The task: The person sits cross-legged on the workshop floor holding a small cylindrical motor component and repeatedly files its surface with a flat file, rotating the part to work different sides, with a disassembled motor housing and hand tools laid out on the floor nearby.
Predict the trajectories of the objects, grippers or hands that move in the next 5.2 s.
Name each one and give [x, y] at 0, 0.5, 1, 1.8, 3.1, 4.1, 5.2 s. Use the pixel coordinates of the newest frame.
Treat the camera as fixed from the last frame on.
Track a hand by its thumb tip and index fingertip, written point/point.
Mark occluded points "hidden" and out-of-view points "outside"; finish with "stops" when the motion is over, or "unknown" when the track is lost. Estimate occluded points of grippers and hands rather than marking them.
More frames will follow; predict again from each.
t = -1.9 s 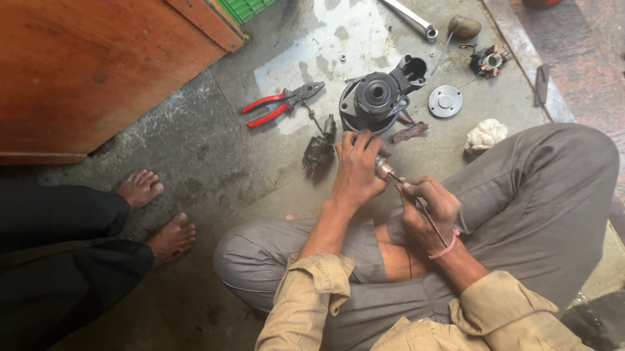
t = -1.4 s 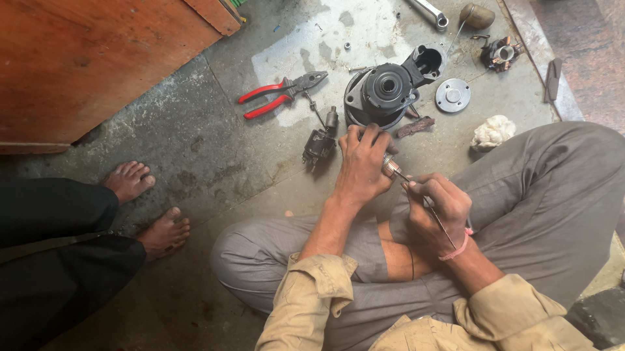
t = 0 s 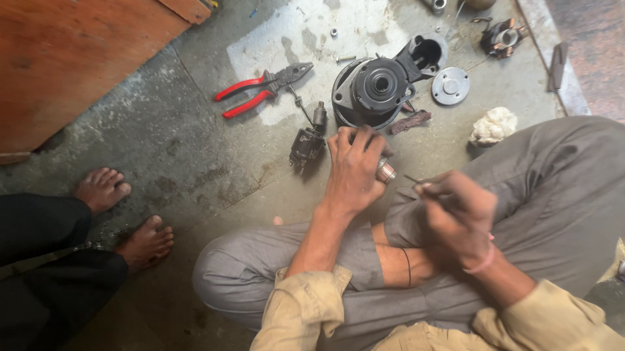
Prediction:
red hacksaw blade: [446, 201] [454, 183] [459, 189] [456, 192] [443, 199] [434, 202] [435, 206]
left hand: [380, 175]/[388, 149] [382, 164]/[389, 137] [390, 161]/[388, 139] [383, 131]/[347, 128] [377, 138]/[368, 139] [377, 140]/[373, 140] [378, 140]/[376, 140]
right hand: [421, 189]/[429, 190] [414, 176]/[424, 171] [418, 176]/[430, 174] [418, 178]/[430, 177] [413, 180]/[425, 183] [406, 179]/[420, 184] [405, 184]/[421, 188]

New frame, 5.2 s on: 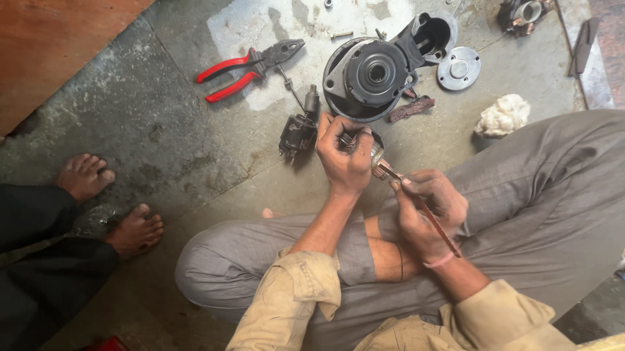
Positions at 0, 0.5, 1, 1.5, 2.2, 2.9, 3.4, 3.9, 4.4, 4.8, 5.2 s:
metal motor armature with copper commutator: [366, 151] [366, 151] [366, 154] [366, 155] [366, 154] [367, 156] [366, 156] [340, 153] [341, 151] [344, 153] [359, 151]
red hacksaw blade: [423, 207] [421, 207] [424, 202] [421, 212] [422, 217] [424, 212] [420, 203] [402, 213] [400, 211] [412, 212] [425, 214]
left hand: [366, 132]/[364, 132] [365, 132]/[361, 132] [366, 133]/[359, 135] [366, 135]/[360, 134] [365, 136]/[362, 135] [365, 137]/[362, 135] [365, 139]/[356, 137] [337, 138]/[337, 134] [337, 134]/[340, 126] [361, 145]/[347, 133] [355, 134]/[351, 135]
right hand: [393, 181]/[409, 188] [394, 181]/[406, 186] [392, 178]/[407, 182] [395, 184]/[407, 193] [400, 188]/[413, 199] [394, 187]/[411, 195] [397, 181]/[406, 186] [376, 196]/[392, 200] [376, 191]/[390, 198] [387, 198]/[388, 192] [392, 185]/[403, 192]

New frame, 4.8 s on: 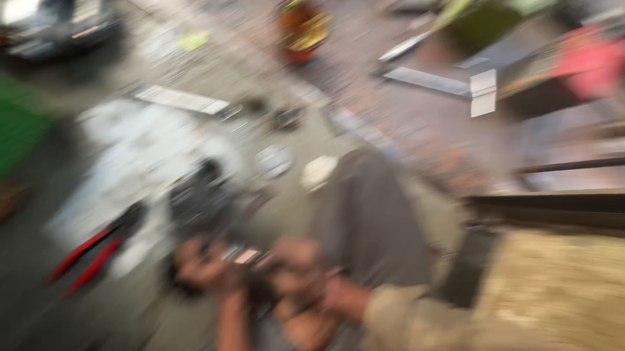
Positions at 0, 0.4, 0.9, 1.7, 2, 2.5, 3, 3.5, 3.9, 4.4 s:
red hacksaw blade: [291, 272] [296, 267] [292, 263] [294, 251] [285, 253] [285, 261] [286, 264] [290, 262] stops
left hand: [234, 242]/[220, 239] [220, 237]/[220, 239] stops
right hand: [269, 272]/[265, 267] [264, 260]/[272, 261] [266, 260]/[279, 258] [262, 251]/[273, 248] [254, 252]/[265, 249] [256, 256]/[268, 254] [255, 257]/[267, 255] [258, 256]/[272, 255] [263, 260]/[273, 256] [259, 255]/[272, 253]

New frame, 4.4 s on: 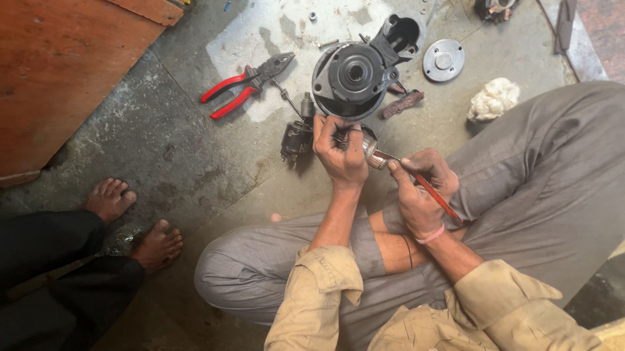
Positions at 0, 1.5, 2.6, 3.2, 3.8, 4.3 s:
red hacksaw blade: [422, 182] [419, 196] [433, 176] [431, 182] [435, 189] [426, 188]

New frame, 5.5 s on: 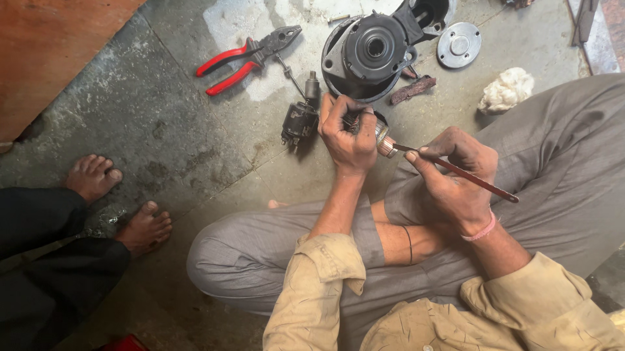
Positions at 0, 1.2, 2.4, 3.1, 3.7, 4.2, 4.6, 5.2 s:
red hacksaw blade: [456, 171] [453, 170] [459, 139] [463, 136] [470, 135] [504, 145] [470, 149] [464, 161]
left hand: [370, 112]/[364, 112] [371, 110]/[363, 112] [399, 125]/[371, 109] [362, 139]/[366, 107] [364, 169]/[374, 125] [361, 142]/[384, 123] [371, 155]/[384, 111] [373, 149]/[383, 110]
right hand: [410, 154]/[428, 157] [410, 150]/[430, 154] [419, 137]/[431, 133] [419, 131]/[434, 131] [456, 137]/[452, 132] [442, 151]/[457, 141] [418, 149]/[430, 139] [416, 148]/[430, 145]

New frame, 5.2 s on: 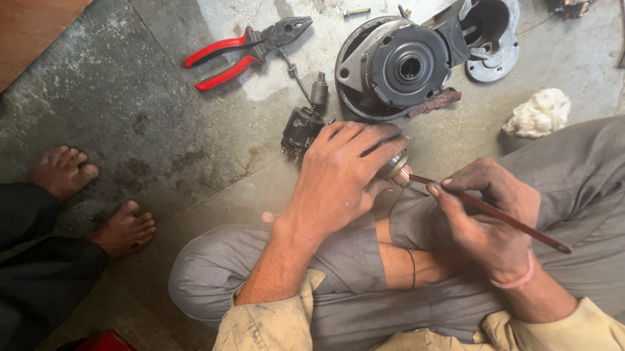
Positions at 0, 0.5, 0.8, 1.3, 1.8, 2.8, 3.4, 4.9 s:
red hacksaw blade: [490, 211] [482, 216] [469, 224] [457, 225] [451, 226] [452, 239] [450, 239] [455, 248]
left hand: [386, 183]/[404, 143] [383, 188]/[405, 144] [384, 192]/[408, 148] [386, 195]/[409, 156] [387, 195]/[408, 156] [387, 197]/[408, 157] [385, 197]/[408, 156] [388, 202]/[410, 163]
right hand: [434, 185]/[452, 185] [431, 189]/[461, 193] [429, 191]/[454, 205] [421, 193]/[444, 188] [423, 191]/[434, 199] [427, 202]/[431, 210] [424, 199]/[429, 209] [423, 211]/[432, 222]

